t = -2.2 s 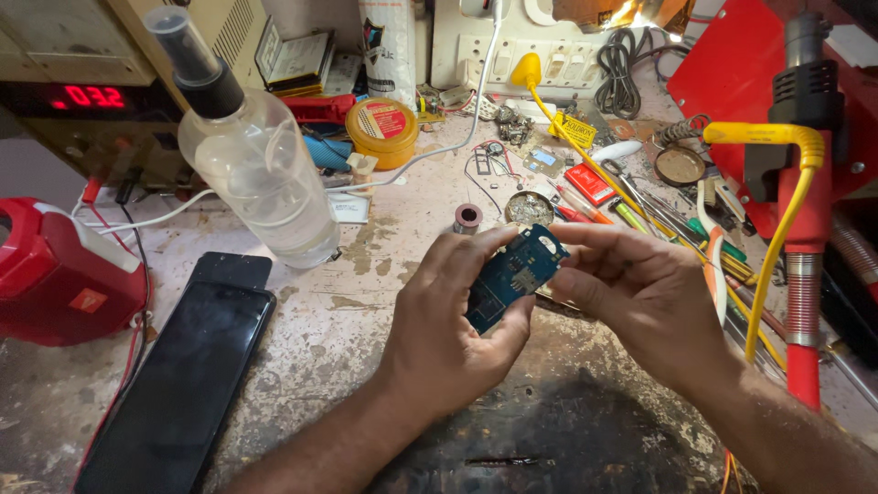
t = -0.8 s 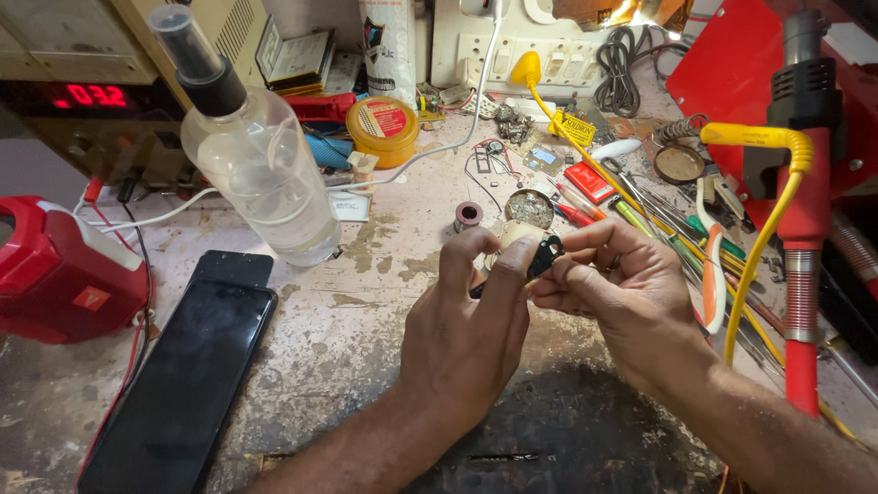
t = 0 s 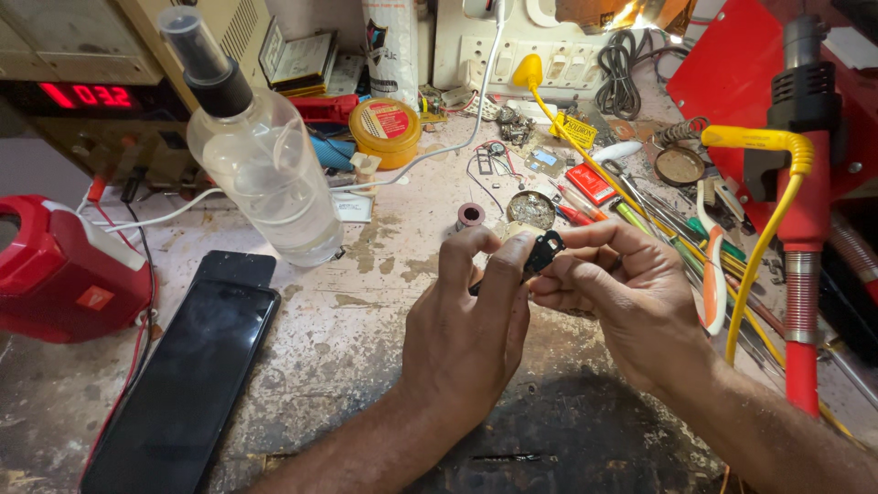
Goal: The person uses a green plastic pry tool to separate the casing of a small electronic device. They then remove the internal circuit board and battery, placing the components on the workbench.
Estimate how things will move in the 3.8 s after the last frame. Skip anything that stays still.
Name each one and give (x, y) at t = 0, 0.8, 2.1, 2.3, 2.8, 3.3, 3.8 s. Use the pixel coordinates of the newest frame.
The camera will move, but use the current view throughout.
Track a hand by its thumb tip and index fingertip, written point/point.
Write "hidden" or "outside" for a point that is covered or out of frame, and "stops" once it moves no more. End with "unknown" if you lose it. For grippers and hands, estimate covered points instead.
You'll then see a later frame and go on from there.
blue phone circuit board with screen and keypad: (530, 261) (532, 261) (535, 263) (535, 264) (537, 269) (522, 270) (531, 297)
left hand: (522, 295)/(524, 235) (526, 297)/(528, 237) (525, 298)/(530, 240) (526, 299)/(528, 241) (528, 307)/(539, 251) (525, 301)/(515, 236) (535, 327)/(534, 266)
right hand: (576, 262)/(568, 241) (580, 266)/(570, 242) (572, 266)/(568, 247) (571, 270)/(568, 251) (570, 275)/(571, 255) (569, 264)/(560, 242) (563, 279)/(557, 256)

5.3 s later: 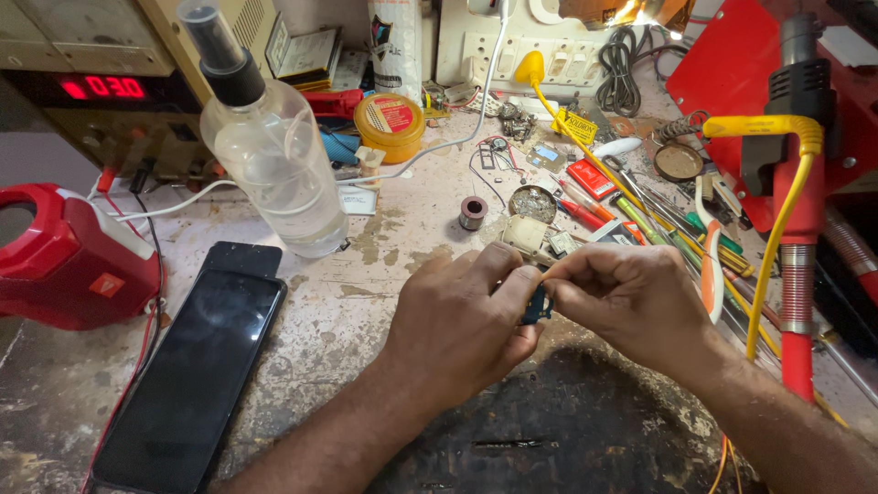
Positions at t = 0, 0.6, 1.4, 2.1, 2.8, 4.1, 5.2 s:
blue phone circuit board with screen and keypad: (534, 303) (522, 284) (530, 283) (537, 287) (539, 293) (538, 279) (539, 270)
left hand: (530, 331)/(528, 275) (542, 318)/(527, 250) (551, 321)/(543, 251) (545, 319)/(553, 252) (538, 321)/(552, 257) (524, 286)/(530, 246) (547, 309)/(538, 236)
right hand: (555, 289)/(552, 281) (573, 261)/(548, 255) (563, 280)/(560, 258) (564, 278)/(565, 251) (567, 282)/(561, 257) (552, 263)/(559, 262) (550, 309)/(553, 246)

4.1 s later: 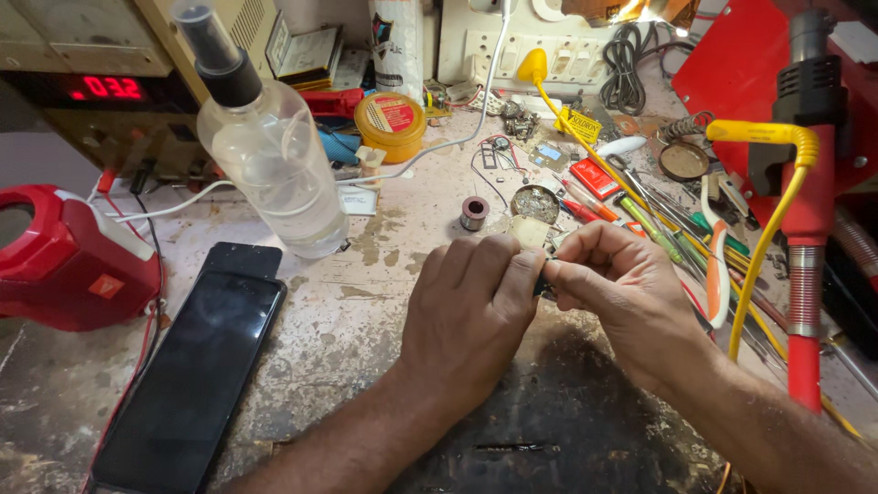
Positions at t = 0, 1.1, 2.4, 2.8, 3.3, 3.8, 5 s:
blue phone circuit board with screen and keypad: (540, 284) (541, 275) (553, 283) (537, 267) (518, 250) (511, 262) (537, 258)
left hand: (526, 291)/(533, 251) (550, 315)/(541, 240) (558, 332)/(552, 257) (541, 297)/(546, 246) (500, 234)/(494, 192) (489, 242)/(485, 197) (516, 270)/(503, 187)
right hand: (555, 267)/(562, 266) (552, 315)/(556, 250) (564, 314)/(570, 261) (569, 286)/(561, 244) (550, 298)/(546, 252) (530, 311)/(529, 265) (533, 310)/(535, 246)

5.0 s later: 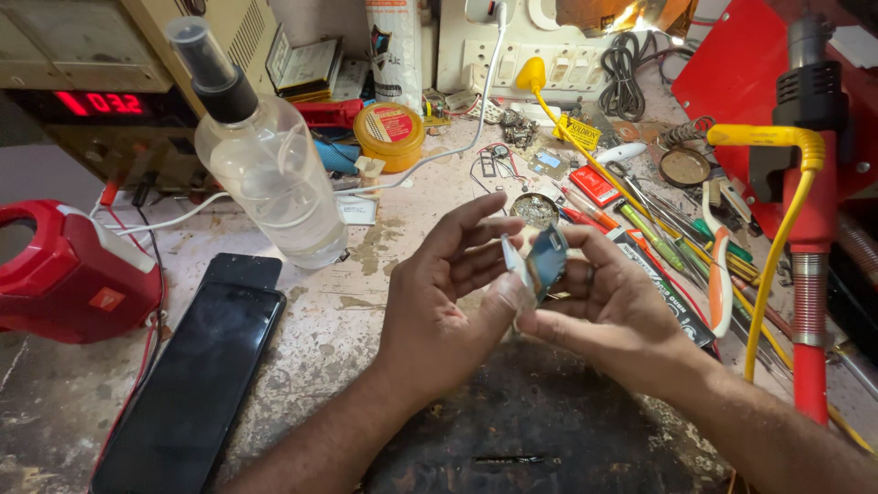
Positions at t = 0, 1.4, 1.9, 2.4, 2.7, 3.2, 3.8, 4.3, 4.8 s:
blue phone circuit board with screen and keypad: (534, 269) (536, 269) (542, 286) (535, 277) (533, 278) (524, 271) (523, 260) (468, 221) (495, 232)
left hand: (512, 281)/(497, 197) (526, 307)/(506, 202) (525, 320)/(514, 217) (515, 311)/(499, 203) (517, 307)/(498, 195) (515, 303)/(481, 199) (514, 295)/(467, 201) (470, 248)/(413, 169) (493, 268)/(452, 178)
right hand: (531, 322)/(532, 256) (566, 265)/(546, 228) (580, 237)/(549, 254) (591, 257)/(555, 218) (581, 258)/(556, 216) (545, 310)/(533, 236) (544, 338)/(538, 290) (496, 384)/(481, 305) (564, 266)/(584, 225)

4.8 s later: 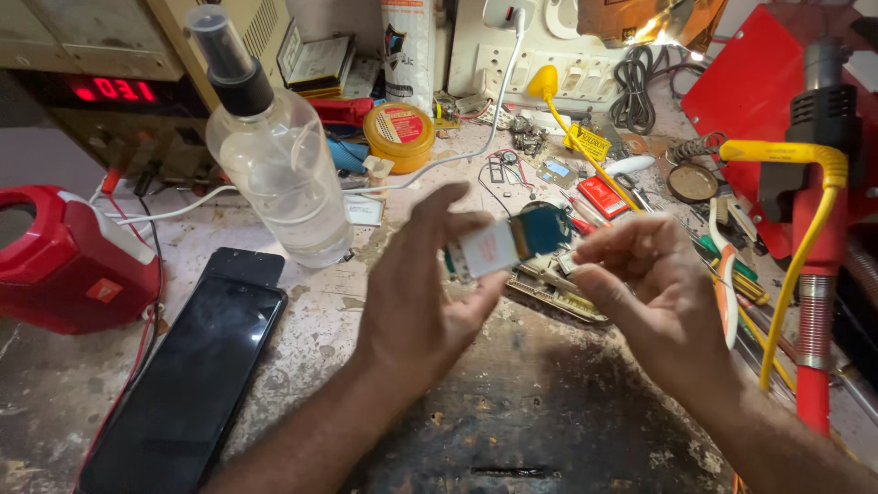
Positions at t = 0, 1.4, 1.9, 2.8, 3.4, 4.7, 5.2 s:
blue phone circuit board with screen and keypad: (508, 243) (534, 267) (538, 271) (507, 236) (515, 243) (510, 277) (503, 263)
left hand: (502, 280)/(466, 186) (520, 303)/(499, 206) (521, 301)/(507, 211) (511, 258)/(501, 217) (521, 285)/(476, 202) (519, 312)/(500, 241) (513, 284)/(484, 221)
right hand: (576, 280)/(597, 240) (604, 272)/(572, 225) (566, 287)/(567, 239) (653, 230)/(627, 263) (550, 305)/(543, 268) (713, 208)/(690, 250) (656, 271)/(671, 259)

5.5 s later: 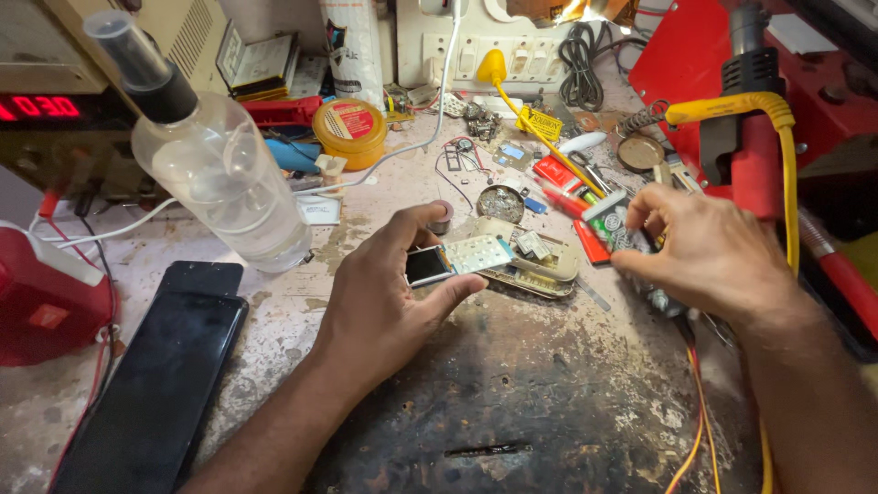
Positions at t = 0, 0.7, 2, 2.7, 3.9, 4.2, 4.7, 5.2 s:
blue phone circuit board with screen and keypad: (460, 258) (405, 219) (418, 234) (416, 243) (415, 244) (429, 260) (445, 267) (433, 262)
black glue tube: (631, 254) hidden (652, 175) (652, 200) stops
cutting pliers with orange and white handles: (664, 181) (664, 181) hidden (658, 276) stops
left hand: (479, 284)/(438, 212) (440, 231)/(413, 201) (452, 248)/(424, 208) (452, 260)/(407, 218) (435, 264)/(404, 217) (454, 279)/(419, 231) (469, 299)/(440, 239) (452, 281)/(427, 227)
right hand: (615, 262)/(636, 228) (597, 242)/(581, 234) (648, 217)/(675, 196) (672, 227)/(661, 206) (683, 345)/(702, 314) (711, 338)/(702, 321) (677, 311)/(658, 299) (500, 227)/(497, 217)

